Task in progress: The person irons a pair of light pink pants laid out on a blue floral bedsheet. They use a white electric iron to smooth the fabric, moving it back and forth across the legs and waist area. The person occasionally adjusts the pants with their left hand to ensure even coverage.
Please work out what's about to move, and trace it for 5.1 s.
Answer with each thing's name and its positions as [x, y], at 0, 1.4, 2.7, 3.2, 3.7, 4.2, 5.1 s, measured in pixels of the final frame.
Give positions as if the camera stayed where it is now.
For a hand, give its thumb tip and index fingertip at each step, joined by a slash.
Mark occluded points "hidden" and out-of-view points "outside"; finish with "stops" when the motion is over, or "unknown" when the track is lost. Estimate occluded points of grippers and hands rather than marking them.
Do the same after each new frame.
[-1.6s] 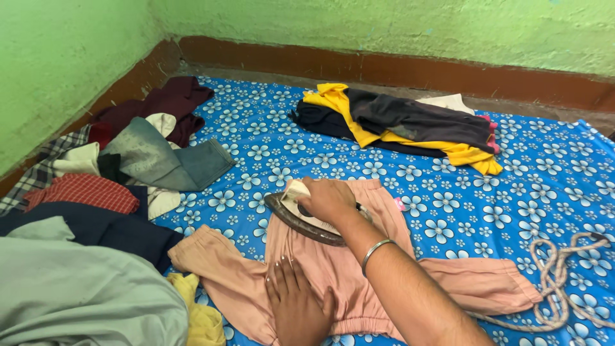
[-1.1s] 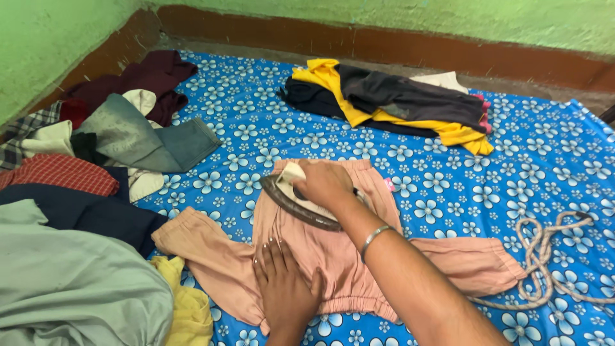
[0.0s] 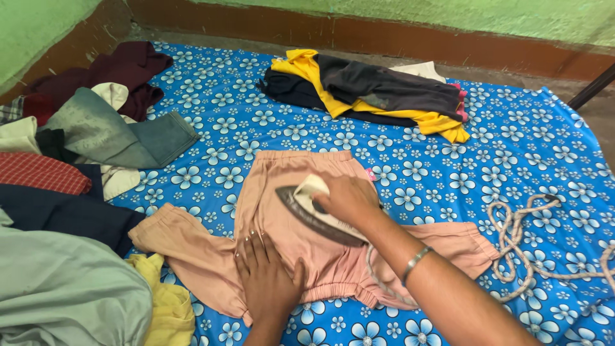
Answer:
white electric iron: [322, 212] [339, 193] [299, 198] [306, 210] [314, 197] [362, 269] [366, 255]
left hand: [301, 260]/[260, 231] [300, 260]/[260, 228] [301, 259]/[258, 229] [299, 257]/[258, 229] [300, 259]/[261, 228] [301, 262]/[262, 233] [328, 277]/[311, 245]
right hand: [315, 198]/[324, 182] [334, 170]/[352, 157] [291, 175]/[302, 159] [301, 194]/[310, 173] [311, 180]/[315, 158] [364, 243]/[383, 229] [369, 232]/[386, 223]

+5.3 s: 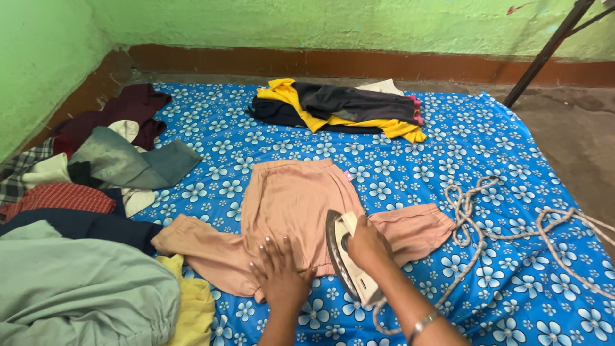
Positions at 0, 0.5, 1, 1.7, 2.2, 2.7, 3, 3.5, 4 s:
white electric iron: [352, 258] [344, 243] [298, 254] [288, 248] [286, 248] [283, 248] [278, 240] [264, 228] [264, 227]
left hand: [314, 269]/[284, 238] [301, 283]/[265, 242] [272, 275]/[236, 247] [277, 279]/[235, 247] [280, 286]/[235, 249] [281, 286]/[234, 248] [280, 285]/[232, 248] [280, 294]/[231, 248] [278, 300]/[231, 247]
right hand: [351, 235]/[364, 223] [342, 222]/[353, 207] [298, 236]/[305, 225] [289, 229]/[294, 218] [287, 229]/[293, 219] [284, 229]/[290, 217] [278, 224]/[285, 208] [266, 210]/[266, 200] [264, 213]/[263, 198]

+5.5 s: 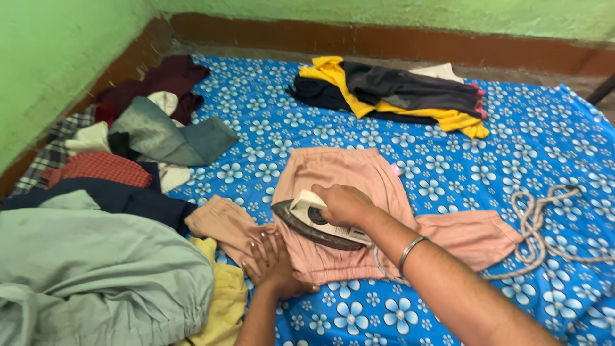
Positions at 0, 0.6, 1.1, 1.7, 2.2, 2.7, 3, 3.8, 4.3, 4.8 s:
white electric iron: [319, 222] [330, 220] [322, 197] [321, 197] [327, 203] [335, 228] [334, 194] [346, 202] [340, 197] [328, 204]
right hand: [328, 212]/[318, 196] [338, 210]/[326, 199] [332, 183]/[321, 168] [330, 184]/[325, 169] [336, 189]/[324, 174] [347, 220]/[329, 202] [345, 181]/[334, 162] [357, 191]/[347, 168] [351, 185]/[342, 165] [337, 193]/[320, 165]

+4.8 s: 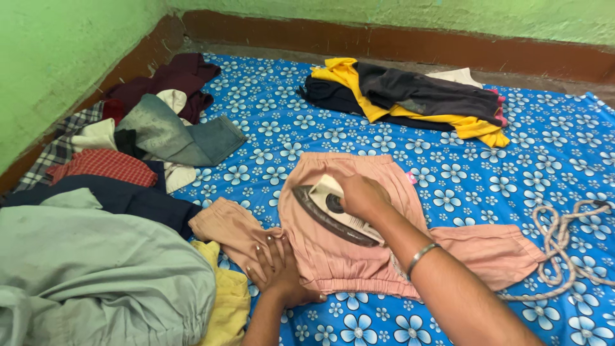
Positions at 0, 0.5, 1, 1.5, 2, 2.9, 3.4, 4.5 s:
white electric iron: [335, 212] [318, 210] [319, 216] [319, 212] [322, 212] [383, 182] [342, 232] [302, 252]
light pink garment: [351, 231] [351, 231] [351, 231] [351, 231] [351, 231] [380, 231] [379, 231] [362, 221]
left hand: [325, 303]/[279, 235] [324, 302]/[279, 236] [324, 303]/[280, 235] [325, 302]/[279, 235] [326, 303]/[281, 235] [373, 223]/[333, 200] [389, 279]/[357, 263] [266, 244]/[256, 223]
right hand: [345, 202]/[328, 172] [328, 195]/[309, 179] [328, 205]/[305, 185] [325, 205]/[313, 190] [326, 201]/[308, 179] [400, 175]/[391, 155] [356, 216]/[337, 200] [308, 238]/[307, 217]

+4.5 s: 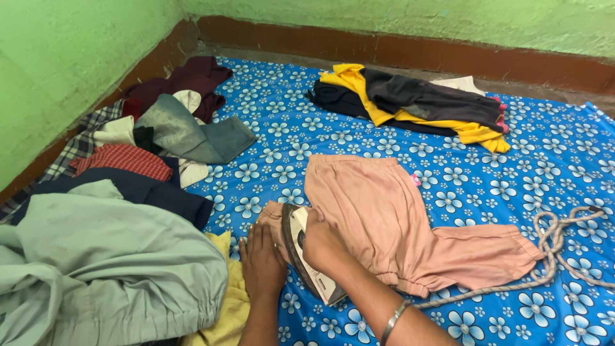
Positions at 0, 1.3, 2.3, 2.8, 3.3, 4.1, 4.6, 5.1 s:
white electric iron: [309, 254] [294, 242] [282, 236] [280, 232] [287, 240] [277, 232] [285, 241] [292, 248]
left hand: [274, 244]/[265, 224] [269, 243]/[250, 224] [269, 243]/[239, 223] [267, 242]/[239, 222] [272, 243]/[243, 222] stops
right hand: [316, 240]/[315, 220] [301, 228]/[294, 204] [287, 223]/[284, 205] [289, 217]/[284, 201] [295, 227]/[289, 207] [286, 216]/[281, 201] [293, 225]/[287, 208] [306, 237]/[295, 214]

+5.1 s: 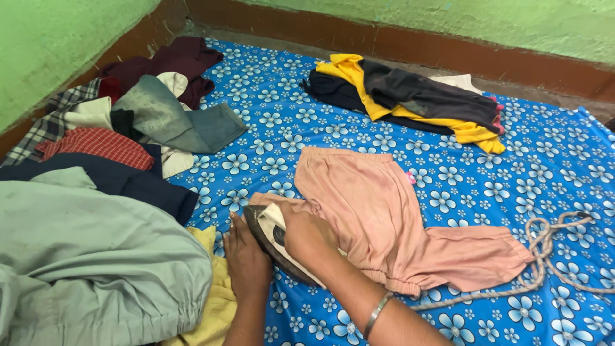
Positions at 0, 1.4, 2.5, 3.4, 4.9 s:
white electric iron: [282, 244] [286, 250] [272, 229] [287, 251] [300, 266]
left hand: [257, 237]/[231, 216] [257, 237]/[233, 214] [253, 242]/[236, 217] [258, 239]/[238, 215] [254, 245]/[249, 220]
right hand: [296, 233]/[285, 208] [299, 239]/[289, 214] [284, 213]/[278, 196] [301, 238]/[292, 218] [317, 254]/[317, 224]

